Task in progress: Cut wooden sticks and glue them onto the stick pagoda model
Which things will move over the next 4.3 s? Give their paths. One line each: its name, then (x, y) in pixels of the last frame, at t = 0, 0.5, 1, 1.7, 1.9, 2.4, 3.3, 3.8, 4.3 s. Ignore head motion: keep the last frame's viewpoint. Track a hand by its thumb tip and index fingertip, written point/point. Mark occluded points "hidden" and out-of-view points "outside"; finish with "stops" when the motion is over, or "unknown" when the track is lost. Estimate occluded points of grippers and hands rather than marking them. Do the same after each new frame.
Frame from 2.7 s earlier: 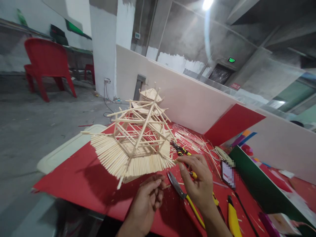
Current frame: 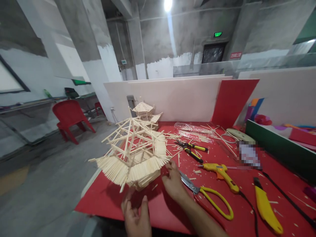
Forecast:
short wooden stick: (179, 159) (179, 159) (179, 159) (179, 159) (179, 159) (179, 159) (179, 174) (175, 166) (164, 157)
right hand: (165, 176)/(159, 164) (161, 190)/(149, 173) unknown

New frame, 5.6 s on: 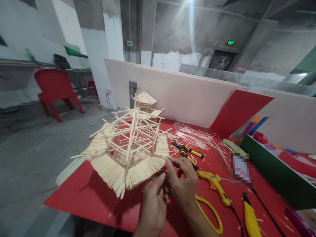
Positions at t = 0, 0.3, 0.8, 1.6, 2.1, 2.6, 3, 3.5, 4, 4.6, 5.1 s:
scissors with red and yellow handles: (202, 204) (202, 204) (202, 204) (202, 204) (202, 204) (202, 204) (202, 204) (202, 204) (202, 204) (192, 198) (193, 201)
short wooden stick: (166, 159) (167, 158) (166, 158) (167, 159) (165, 158) (166, 159) (166, 159) (167, 157) (175, 169) (182, 189) (178, 183)
left hand: (167, 175)/(164, 180) (165, 174)/(164, 180) (163, 176)/(162, 181) (163, 177)/(163, 174) (164, 177)/(164, 173) (165, 177)/(164, 173) (176, 183)/(155, 160) (175, 175)/(158, 156) (175, 180)/(166, 171) (186, 190)/(181, 190) (181, 184)/(175, 185)
right hand: (169, 163)/(169, 164) (169, 163)/(168, 164) (170, 163)/(167, 163) (170, 163)/(167, 164) (168, 161)/(167, 162) (170, 162)/(168, 165) (170, 164)/(168, 163) (170, 161)/(167, 161) (179, 172)/(176, 177) (198, 208)/(193, 194) (203, 219)/(197, 193)

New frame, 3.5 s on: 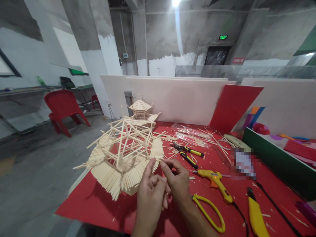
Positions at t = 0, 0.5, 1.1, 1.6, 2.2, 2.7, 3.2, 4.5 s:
scissors with red and yellow handles: (198, 200) (198, 200) (190, 197) (194, 201) (187, 198) (187, 199) (187, 200) (191, 199)
short wooden stick: (159, 160) (166, 170) (176, 188) (172, 184) (172, 185) (175, 186) (176, 185) (177, 181)
left hand: (165, 176)/(153, 159) (164, 180)/(159, 173) (178, 190)/(176, 190) (173, 184)/(170, 186) (178, 184)/(176, 185) (182, 186)/(181, 191) (182, 187)/(181, 193) (181, 184)/(179, 184)
right hand: (162, 163)/(161, 163) (170, 172)/(168, 177) (196, 207)/(191, 193) (203, 218)/(197, 193) (185, 215)/(187, 188) (184, 215)/(187, 189) (187, 213)/(188, 189) (194, 209)/(191, 191)

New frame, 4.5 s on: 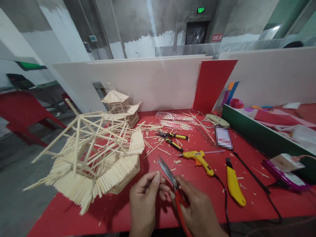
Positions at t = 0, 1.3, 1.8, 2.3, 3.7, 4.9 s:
yellow hot glue gun: (198, 157) hidden (161, 156) (154, 158) (156, 156) (194, 162)
short wooden stick: (158, 174) (145, 174) (135, 177) (131, 182) (131, 181) (138, 177)
left hand: (161, 177)/(161, 176) (149, 178)/(147, 174) (137, 183)/(141, 181) (131, 189)/(139, 187) (129, 188)/(140, 187) (139, 183)/(144, 183)

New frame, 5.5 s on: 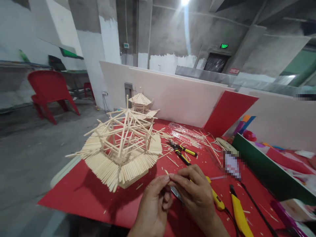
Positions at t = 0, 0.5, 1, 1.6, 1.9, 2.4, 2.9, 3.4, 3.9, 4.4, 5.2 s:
yellow hot glue gun: (211, 188) (204, 183) (201, 163) (186, 159) (185, 157) (207, 174) (208, 182) stops
short wooden stick: (167, 173) (170, 174) (161, 177) (151, 177) (151, 178) (156, 177) (168, 180) (170, 180) (163, 170) (158, 157) (158, 155)
left hand: (170, 177)/(167, 183) (174, 178)/(170, 186) (166, 180)/(163, 189) (155, 182)/(153, 189) (154, 181)/(154, 188) (160, 181)/(158, 187) (173, 185)/(171, 190) (169, 177)/(169, 185) (160, 170)/(162, 175) (157, 162)/(159, 170) (156, 153)/(161, 161)
right hand: (175, 181)/(169, 176) (213, 194)/(213, 194) (193, 175)/(205, 180) (185, 167)/(192, 171) (183, 167)/(191, 168) (207, 179)/(211, 185) (173, 189)/(169, 182) (176, 185)/(170, 183) (170, 174)/(168, 171) (164, 162)/(161, 158) (164, 159)/(161, 156)

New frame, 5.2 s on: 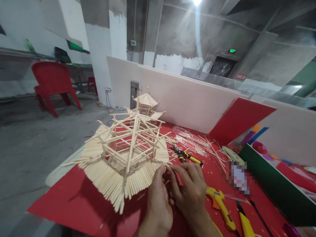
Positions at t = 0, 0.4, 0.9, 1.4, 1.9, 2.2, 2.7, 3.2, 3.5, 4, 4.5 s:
left hand: (164, 164)/(169, 171) (167, 165)/(168, 171) (166, 163)/(168, 170) (165, 164)/(167, 169) (165, 162)/(167, 168) (165, 162)/(167, 170) (164, 165)/(165, 173) stops

